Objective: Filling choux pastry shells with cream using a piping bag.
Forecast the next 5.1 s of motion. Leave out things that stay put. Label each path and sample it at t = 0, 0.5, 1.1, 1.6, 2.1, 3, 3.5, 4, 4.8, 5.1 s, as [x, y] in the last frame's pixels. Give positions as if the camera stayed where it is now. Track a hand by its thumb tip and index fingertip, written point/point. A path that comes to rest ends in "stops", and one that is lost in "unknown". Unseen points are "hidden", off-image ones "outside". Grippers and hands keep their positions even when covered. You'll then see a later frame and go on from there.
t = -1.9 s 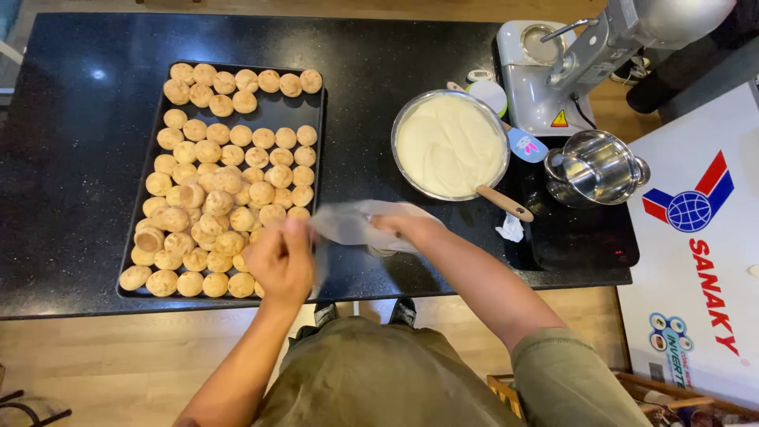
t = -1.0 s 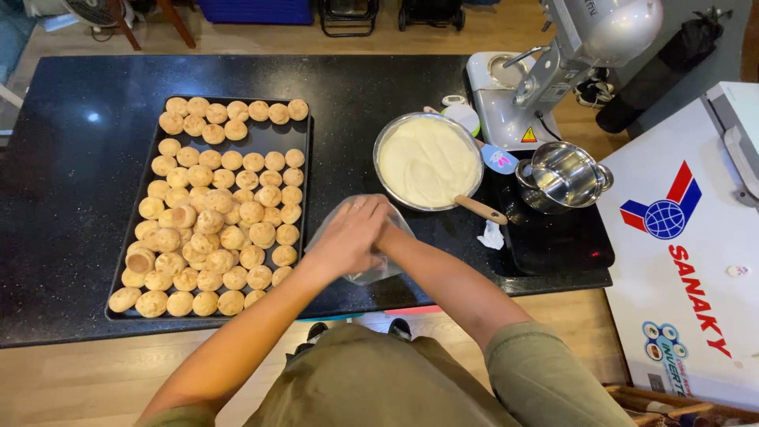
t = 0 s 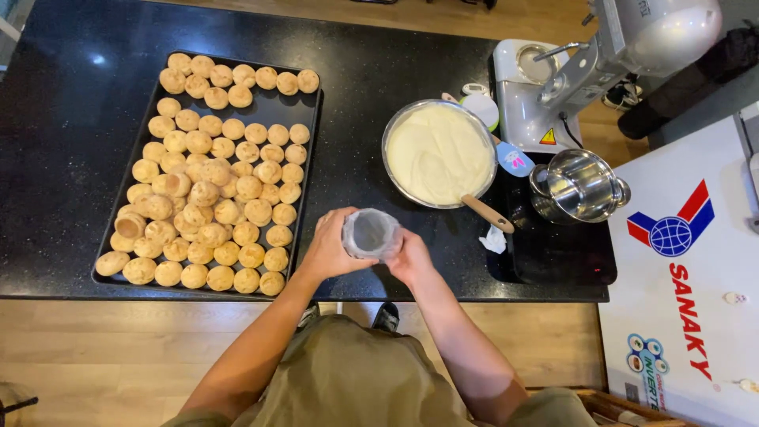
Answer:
clear plastic piping bag: [371, 234] [363, 238] [372, 248] [384, 252] [389, 252] [401, 219] [405, 218] [366, 161] [492, 151] [458, 158]
tall clear plastic cup: [371, 242] [361, 253] [364, 267] [375, 262] [374, 260] [401, 246] [402, 243] [352, 178] [454, 165] [410, 206]
wooden-handled cream spatula: [472, 203] [472, 203] [472, 203] [472, 203] [472, 203] [464, 175] [466, 183] [497, 168] [604, 120] [571, 128]
left hand: [375, 264]/[360, 213] [379, 275]/[343, 245] [372, 283]/[370, 210] [401, 272]/[363, 226] [406, 268]/[378, 231] [401, 245]/[405, 203] [405, 245]/[409, 203] [375, 193]/[364, 146] [485, 185]/[491, 120] [473, 187]/[453, 135]
right hand: [403, 221]/[397, 229] [367, 210]/[365, 216] [359, 284]/[399, 233] [388, 269]/[378, 238] [428, 276]/[427, 240] [475, 179]/[472, 182] [475, 199]/[489, 220] [518, 192]/[520, 209] [608, 127]/[656, 129] [558, 134]/[577, 129]

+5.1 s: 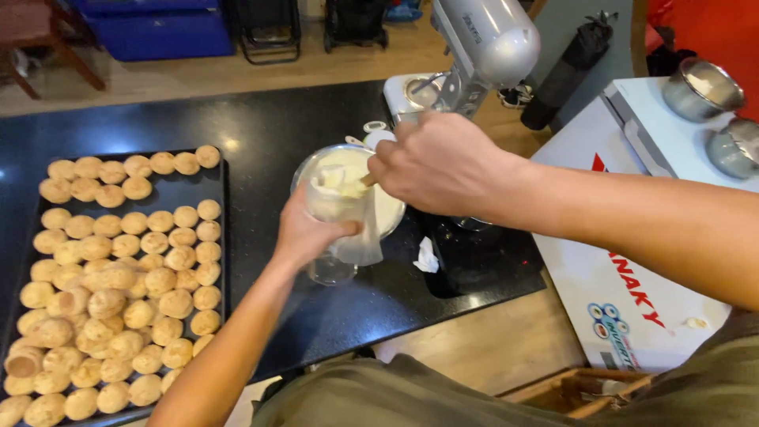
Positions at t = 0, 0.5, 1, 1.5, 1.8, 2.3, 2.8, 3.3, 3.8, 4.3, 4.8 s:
clear plastic piping bag: [342, 204] [299, 221] [241, 222] [236, 206] [243, 187] [295, 165] [354, 188] [353, 216] [301, 222] [223, 228] [218, 219]
tall clear plastic cup: [333, 251] [293, 256] [243, 241] [238, 224] [242, 202] [272, 176] [350, 206] [351, 245] [311, 265] [233, 251] [223, 237]
wooden-handled cream spatula: [366, 180] [408, 167] [377, 200] [373, 217] [377, 213] [428, 157] [395, 154] [374, 174] [373, 172] [372, 192] [376, 216]
left hand: [361, 228]/[334, 183] [315, 246]/[284, 202] [266, 248]/[222, 202] [262, 229]/[217, 187] [259, 212]/[221, 167] [304, 200]/[272, 142] [369, 212]/[342, 160] [370, 239]/[344, 186] [323, 243]/[293, 202] [258, 251]/[212, 206] [247, 239]/[194, 201]
right hand: [397, 172]/[413, 162] [487, 141]/[502, 130] [398, 199]/[409, 190] [384, 221]/[411, 227] [403, 224]/[424, 238] [473, 168]/[477, 176] [432, 138]/[467, 127] [413, 162]/[437, 147] [450, 153]/[465, 132] [391, 191]/[402, 184] [394, 225]/[422, 239]

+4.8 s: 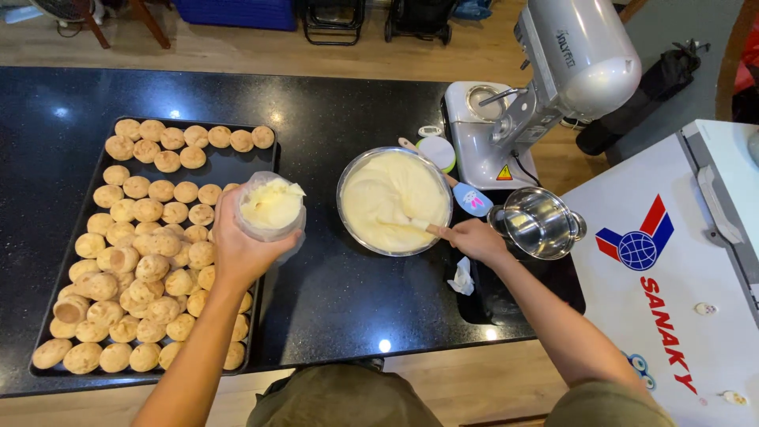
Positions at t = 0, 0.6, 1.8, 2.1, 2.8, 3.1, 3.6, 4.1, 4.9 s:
clear plastic piping bag: [270, 209] [328, 158] [362, 226] [322, 220] [267, 220] [282, 190] [366, 170] [406, 194] [342, 245]
tall clear plastic cup: [273, 228] [321, 166] [382, 283] [330, 274] [270, 263] [280, 228] [370, 190] [438, 260] [358, 287]
wooden-handled cream spatula: [420, 224] [480, 182] [437, 193] [488, 162] [427, 226] [433, 224] [492, 183] [508, 189] [440, 219]
left hand: [295, 232]/[251, 187] [332, 189]/[308, 125] [370, 240]/[349, 186] [340, 243]/[304, 188] [294, 240]/[235, 190] [305, 217]/[249, 160] [374, 202]/[342, 131] [431, 211]/[377, 138] [363, 273]/[295, 198]
right hand: [433, 235]/[459, 253] [520, 199]/[520, 203] [515, 171]/[521, 163] [552, 152]/[573, 139] [435, 230]/[460, 220] [460, 237]/[475, 254] [532, 211]/[535, 219] [556, 211]/[583, 209] [459, 216]/[479, 214]

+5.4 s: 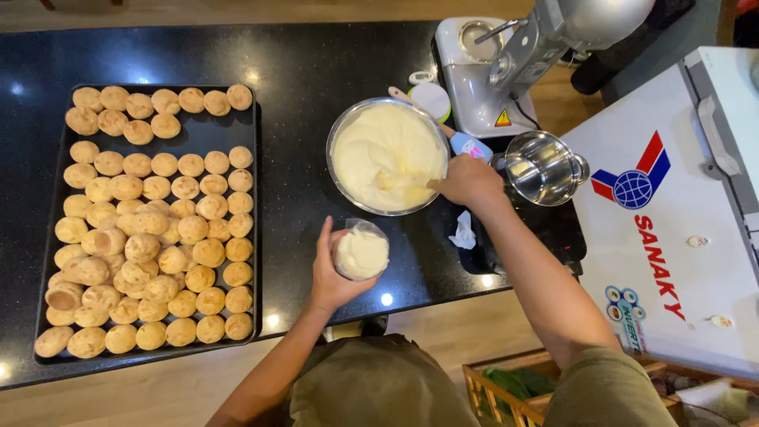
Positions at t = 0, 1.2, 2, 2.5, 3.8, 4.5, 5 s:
clear plastic piping bag: [361, 251] [365, 261] [379, 243] [383, 230] [447, 219] [477, 85] [431, 182]
tall clear plastic cup: [359, 257] [404, 263] stops
wooden-handled cream spatula: [421, 181] [455, 193] stops
left hand: [378, 271]/[324, 217] [321, 263]/[334, 266] [309, 243]/[307, 246] [342, 247]/[333, 220] [509, 197]/[489, 176] [475, 66]/[439, 76] [459, 110]/[420, 127]
right hand: [434, 190]/[456, 184] [412, 241]/[394, 241] [469, 202]/[467, 205] [474, 204]/[474, 206] [498, 203]/[473, 130] outside [394, 136]/[407, 82]

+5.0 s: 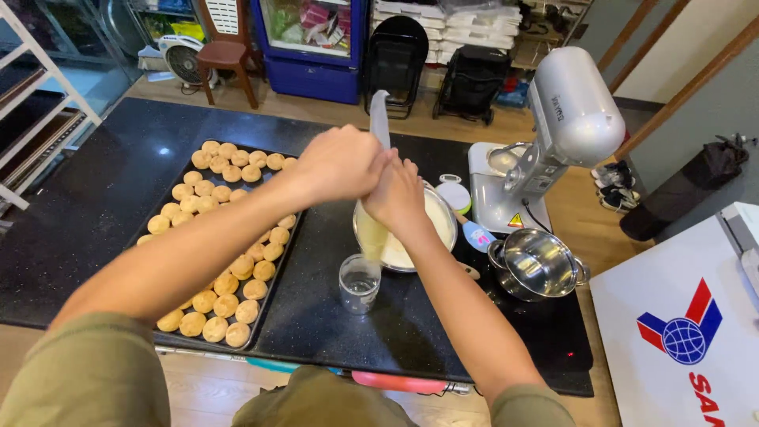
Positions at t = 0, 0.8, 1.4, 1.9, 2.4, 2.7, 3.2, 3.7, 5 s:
clear plastic piping bag: [375, 219] [360, 226] [361, 226] [395, 197] [370, 245] [387, 259] [392, 246] [440, 231] [724, 369]
left hand: [387, 160]/[363, 172] [391, 184]/[366, 142] [419, 191]/[398, 138] [392, 208]/[392, 167] [361, 275]/[377, 242] [367, 263]/[411, 283] [395, 258]/[384, 215] [411, 268]/[412, 247] [741, 310]/[741, 332]
right hand: [355, 182]/[372, 148] [359, 185]/[339, 189] [351, 188]/[323, 198] [418, 158]/[383, 155] [384, 183]/[361, 172] [403, 199]/[367, 222] [420, 210]/[400, 190] [423, 226]/[422, 204] outside

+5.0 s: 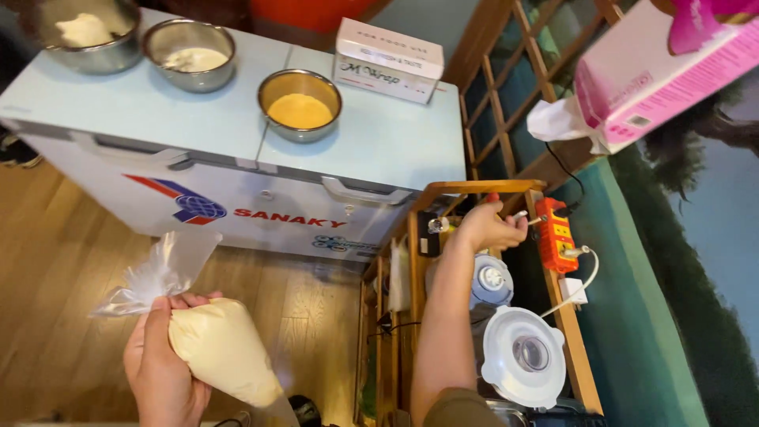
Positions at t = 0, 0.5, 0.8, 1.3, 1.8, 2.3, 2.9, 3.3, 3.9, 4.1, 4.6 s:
clear plastic piping bag: [219, 344] [278, 301] [251, 297] outside outside outside outside outside outside outside outside
black and yellow scissors: hidden [526, 214] [469, 222] [333, 240] outside outside outside outside outside outside outside
left hand: [156, 300]/[183, 312] [234, 257]/[257, 260] [194, 268]/[221, 266] outside outside outside outside outside outside outside outside
right hand: [498, 201]/[518, 213] [509, 212]/[528, 216] unknown

